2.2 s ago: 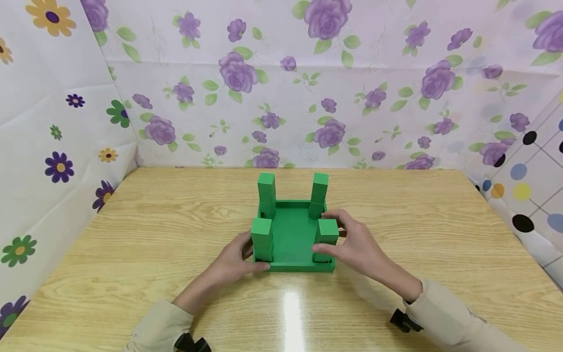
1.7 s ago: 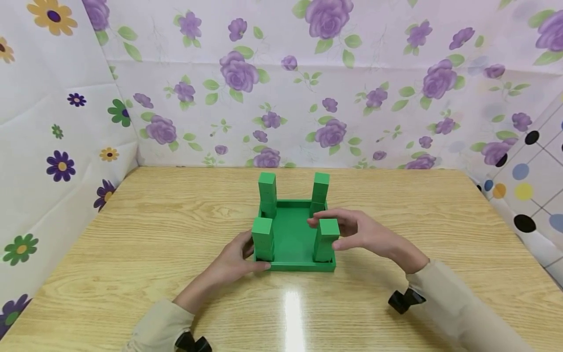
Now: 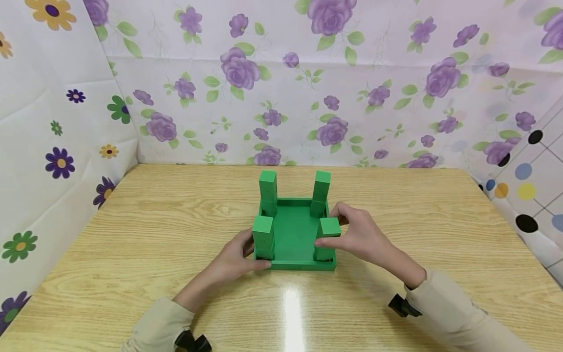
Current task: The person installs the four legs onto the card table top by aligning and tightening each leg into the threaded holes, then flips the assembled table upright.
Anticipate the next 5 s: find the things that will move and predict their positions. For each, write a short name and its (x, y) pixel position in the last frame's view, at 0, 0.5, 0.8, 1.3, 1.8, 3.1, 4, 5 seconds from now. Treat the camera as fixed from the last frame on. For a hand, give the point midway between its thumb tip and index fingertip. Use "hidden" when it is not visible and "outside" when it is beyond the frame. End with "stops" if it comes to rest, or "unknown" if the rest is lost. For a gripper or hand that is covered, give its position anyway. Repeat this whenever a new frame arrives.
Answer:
green table leg with threaded tip: (326, 240) (327, 239) (327, 239) (327, 239) (326, 239) (326, 240) (326, 239) (333, 186)
green square table top with legs: (295, 234) (295, 234) (295, 233) (295, 234) (295, 234) (295, 234) (295, 233) (301, 211)
left hand: (268, 242) (268, 242) (268, 242) (268, 242) (268, 242) (267, 242) (265, 245) (264, 219)
right hand: (318, 233) (313, 230) (315, 226) (321, 227) (320, 229) (323, 230) (318, 249) (332, 211)

